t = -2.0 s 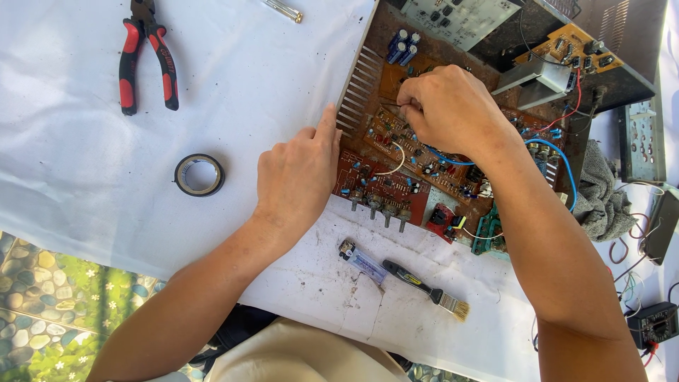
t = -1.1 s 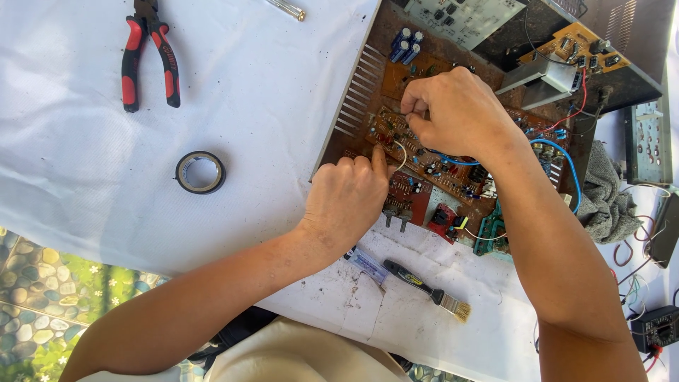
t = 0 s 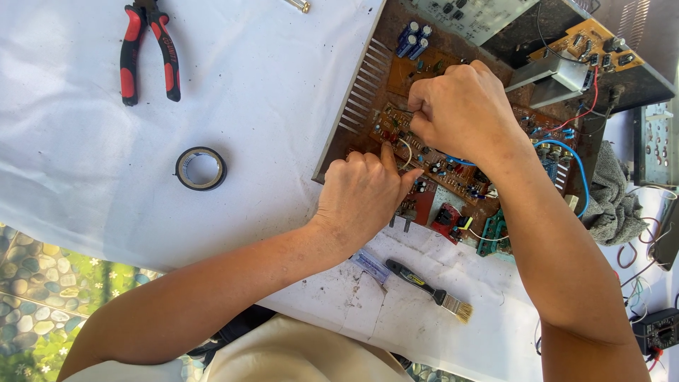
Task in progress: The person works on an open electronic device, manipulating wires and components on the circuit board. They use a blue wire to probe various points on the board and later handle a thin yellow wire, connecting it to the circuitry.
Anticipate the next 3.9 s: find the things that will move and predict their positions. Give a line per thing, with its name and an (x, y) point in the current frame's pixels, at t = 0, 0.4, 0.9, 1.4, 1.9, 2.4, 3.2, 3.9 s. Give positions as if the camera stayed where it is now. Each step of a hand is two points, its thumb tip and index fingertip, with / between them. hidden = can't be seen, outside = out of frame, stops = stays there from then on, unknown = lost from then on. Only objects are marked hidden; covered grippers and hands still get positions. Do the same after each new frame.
thin black wire: (402, 110) (402, 108) (399, 108) (403, 111) (419, 119) stops
left hand: (419, 175)/(381, 160) (421, 176)/(380, 156) (425, 174)/(380, 176) (424, 173)/(380, 171) (422, 178)/(383, 151) (425, 176)/(376, 186) (424, 176)/(379, 176) (425, 176)/(379, 186)
right hand: (418, 116)/(417, 111) (420, 108)/(414, 105) (415, 108)/(407, 100) (414, 112)/(410, 107) (435, 110)/(427, 119) (431, 109)/(419, 111) (429, 114)/(420, 114) (432, 112)/(423, 117)

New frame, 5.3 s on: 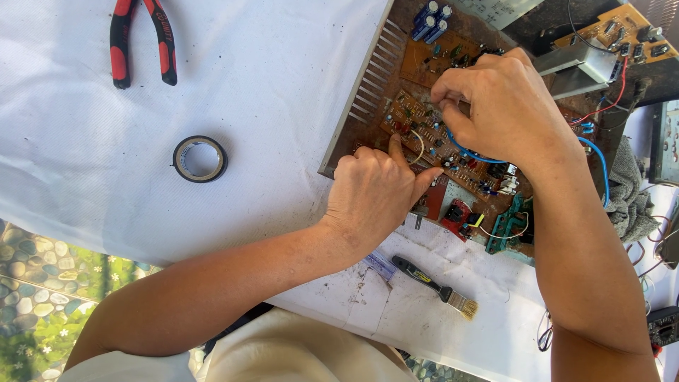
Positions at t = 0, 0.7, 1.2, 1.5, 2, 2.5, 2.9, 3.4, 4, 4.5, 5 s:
thin black wire: (435, 105) (434, 109) (430, 104) (424, 100) (425, 106) (426, 107) (454, 98) (464, 110) (454, 105) (423, 102) (409, 104)
left hand: (438, 177)/(393, 143) (394, 135)/(390, 101) (376, 141)/(394, 115) (375, 141)/(393, 126) (372, 145)/(390, 118) (374, 141)/(385, 130) (361, 207)/(397, 167) (314, 207)/(347, 174) (322, 207)/(348, 158) (379, 139)/(371, 108) (352, 143)/(383, 109)
right hand: (450, 103)/(438, 102) (447, 108)/(438, 108) (445, 101)/(438, 99) (438, 103)/(434, 94) (435, 111)/(432, 101) (440, 111)/(435, 102) (470, 101)/(465, 92) (474, 113)/(475, 108) (466, 108)/(464, 100) (436, 100)/(434, 97) (421, 104)/(418, 103)

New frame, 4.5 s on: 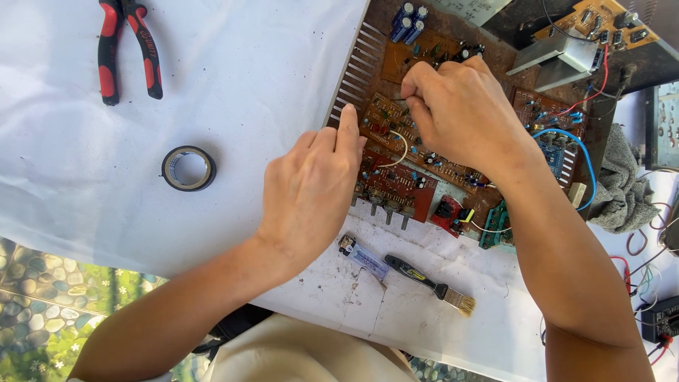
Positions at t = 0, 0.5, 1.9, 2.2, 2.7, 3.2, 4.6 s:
thin black wire: (401, 100) (388, 103) (386, 101) (383, 103) (386, 106) stops
left hand: (356, 139)/(346, 108) (335, 144)/(363, 110) (337, 127)/(353, 145) (335, 119)/(357, 134) (338, 113)/(358, 125) (337, 116)/(357, 125) (337, 118)/(355, 107)
right hand: (413, 98)/(411, 95) (399, 102)/(397, 102) (401, 99)/(393, 97) (403, 102)/(386, 102) (405, 108)/(391, 105) (401, 107)/(386, 103) (405, 109)/(391, 107)

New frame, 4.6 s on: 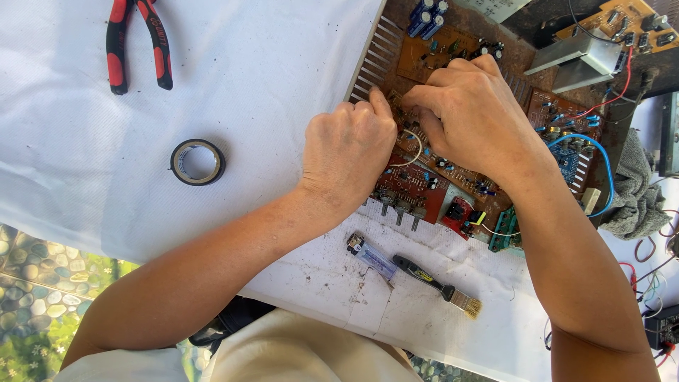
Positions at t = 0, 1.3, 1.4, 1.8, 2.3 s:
left hand: (351, 114)/(370, 104) (355, 115)/(370, 94) (356, 115)/(371, 94) (353, 116)/(371, 92) (352, 127)/(366, 77)
right hand: (422, 108)/(407, 105) (407, 115)/(406, 108) (404, 116)/(407, 108) (404, 107)/(410, 106) (400, 110)/(417, 98)

